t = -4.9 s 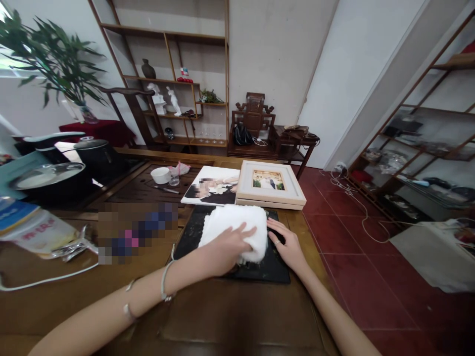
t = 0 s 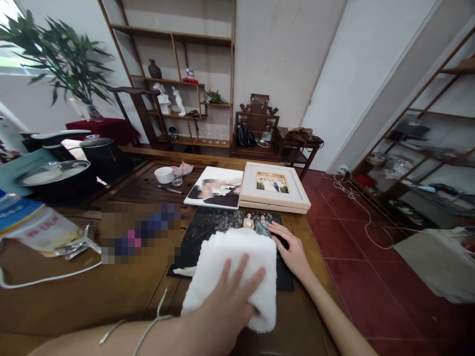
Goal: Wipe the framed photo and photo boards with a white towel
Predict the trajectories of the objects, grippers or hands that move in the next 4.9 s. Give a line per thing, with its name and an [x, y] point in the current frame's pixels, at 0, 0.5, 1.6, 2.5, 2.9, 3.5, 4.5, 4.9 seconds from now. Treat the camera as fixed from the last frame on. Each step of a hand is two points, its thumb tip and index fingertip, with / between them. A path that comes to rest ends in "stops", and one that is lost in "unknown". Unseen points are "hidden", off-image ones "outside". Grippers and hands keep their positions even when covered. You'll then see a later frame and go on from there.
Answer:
white towel: [232, 277] [233, 243] [232, 223] [238, 271] [234, 228] [238, 240] [223, 222] [235, 275]
dark wedding photo board with white back and stand: [235, 225] [236, 247] [235, 253] [235, 231] [237, 254] [236, 253] [236, 251] [234, 232]
left hand: [237, 326]/[251, 308] [249, 273]/[256, 264] [247, 233]/[251, 234] [246, 313]/[251, 304] [236, 246]/[252, 245] [236, 259]/[250, 265] [224, 242]/[242, 241] [229, 318]/[243, 318]

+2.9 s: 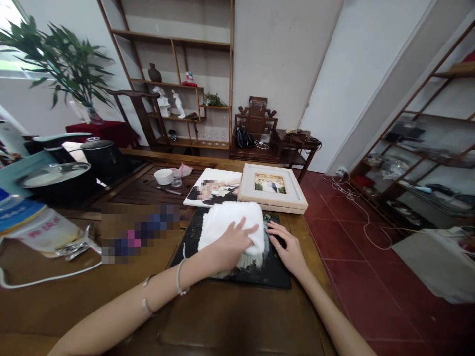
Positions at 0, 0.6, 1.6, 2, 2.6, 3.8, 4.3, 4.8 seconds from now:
white towel: [232, 228] [236, 240] [222, 223] [233, 274] [219, 226] [232, 257] [198, 244] [228, 235]
dark wedding photo board with white back and stand: [235, 254] [235, 253] [235, 251] [233, 232] [234, 252] [232, 244] [236, 247] [236, 254]
left hand: [235, 246]/[251, 245] [235, 258]/[248, 264] [223, 241]/[241, 241] [227, 316]/[241, 316] [220, 247]/[236, 245] [223, 296]/[243, 288] [193, 267]/[211, 268] [221, 261]/[236, 259]

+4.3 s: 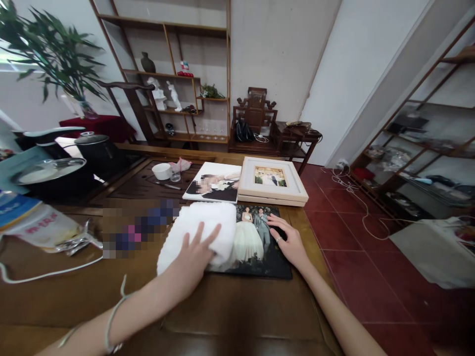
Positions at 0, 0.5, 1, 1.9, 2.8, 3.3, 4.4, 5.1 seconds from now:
white towel: [199, 237] [229, 228] [200, 220] [200, 251] [212, 227] [217, 231] [196, 218] [191, 250]
left hand: [195, 260]/[213, 260] [222, 254]/[237, 251] [201, 242]/[217, 237] [204, 279]/[222, 274] [220, 246]/[235, 240] [220, 253]/[235, 253] [196, 238]/[212, 239] [187, 277]/[203, 285]

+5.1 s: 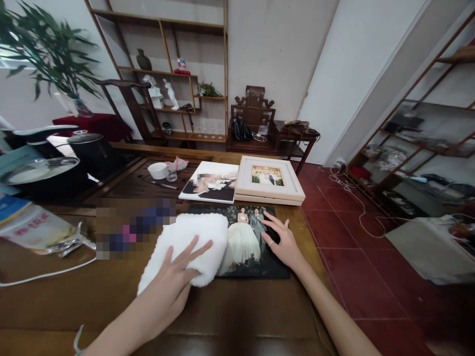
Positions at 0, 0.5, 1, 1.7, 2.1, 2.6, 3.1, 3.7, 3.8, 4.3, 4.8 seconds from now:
white towel: [186, 250] [188, 219] [171, 238] [151, 222] [155, 223] [162, 220] [202, 251] [185, 248] [180, 242] [178, 237] [175, 235]
dark wedding photo board with white back and stand: [231, 239] [228, 240] [229, 241] [246, 254] [250, 243] [250, 197] [306, 250] [252, 243] [242, 242] [236, 243] [232, 240]
left hand: [182, 277]/[198, 285] [187, 244]/[191, 243] [169, 238]/[166, 245] [151, 226]/[133, 254] [155, 226]/[138, 252] [159, 235]/[152, 254] [196, 285]/[204, 293] [208, 280]/[212, 268] [200, 274]/[207, 263] [194, 279]/[195, 267] [195, 275]/[197, 262]
right hand: [264, 232]/[259, 221] [200, 291]/[206, 245] [191, 276]/[190, 249] [210, 294]/[194, 290] [221, 264]/[190, 262] [269, 213]/[259, 206] [339, 273]/[356, 261] [285, 262]/[293, 253] [283, 265]/[282, 262] [290, 258]/[293, 267] [281, 244]/[292, 262]

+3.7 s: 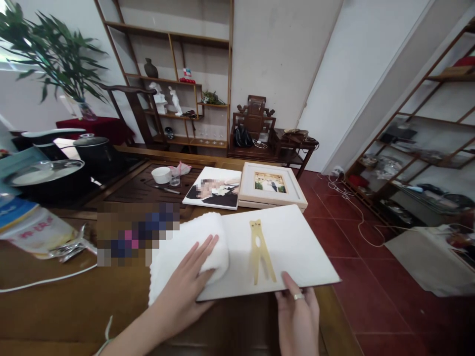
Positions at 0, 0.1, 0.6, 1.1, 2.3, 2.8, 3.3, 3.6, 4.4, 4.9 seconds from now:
white towel: [190, 254] [185, 248] [182, 243] [180, 241] [215, 229] [209, 227] [202, 239] [210, 223] [226, 253] [235, 230]
dark wedding photo board with white back and stand: [258, 250] [248, 249] [241, 250] [236, 247] stops
left hand: [213, 289]/[217, 276] [205, 282]/[212, 270] [198, 287]/[200, 274] [199, 283]/[201, 270] [217, 245]/[230, 246] [216, 239]/[219, 249] [207, 259]/[215, 267] [205, 243]/[223, 248] [239, 281]/[248, 275] [243, 261]/[257, 254]
right hand: [291, 270]/[298, 261] [290, 273]/[288, 270] [295, 266]/[298, 275] [285, 252]/[297, 270] [268, 239]/[265, 226] stops

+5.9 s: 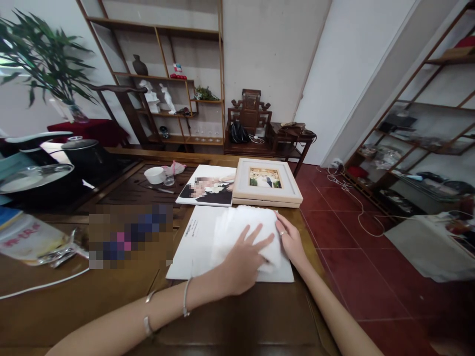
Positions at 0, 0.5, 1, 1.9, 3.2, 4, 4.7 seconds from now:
white towel: [245, 240] [233, 244] [248, 217] [254, 219] [237, 236] [221, 223] [214, 246]
left hand: [257, 267]/[268, 266] [235, 263]/[251, 258] [253, 232]/[265, 235] [254, 234]/[268, 235] [240, 265]/[252, 260] [236, 245]/[242, 243] [229, 269]/[240, 265]
right hand: [277, 221]/[272, 211] [268, 231]/[260, 224] [272, 233]/[260, 231] [265, 247]/[259, 230] [270, 235]/[265, 222] [266, 241]/[262, 225] [266, 241]/[262, 225]

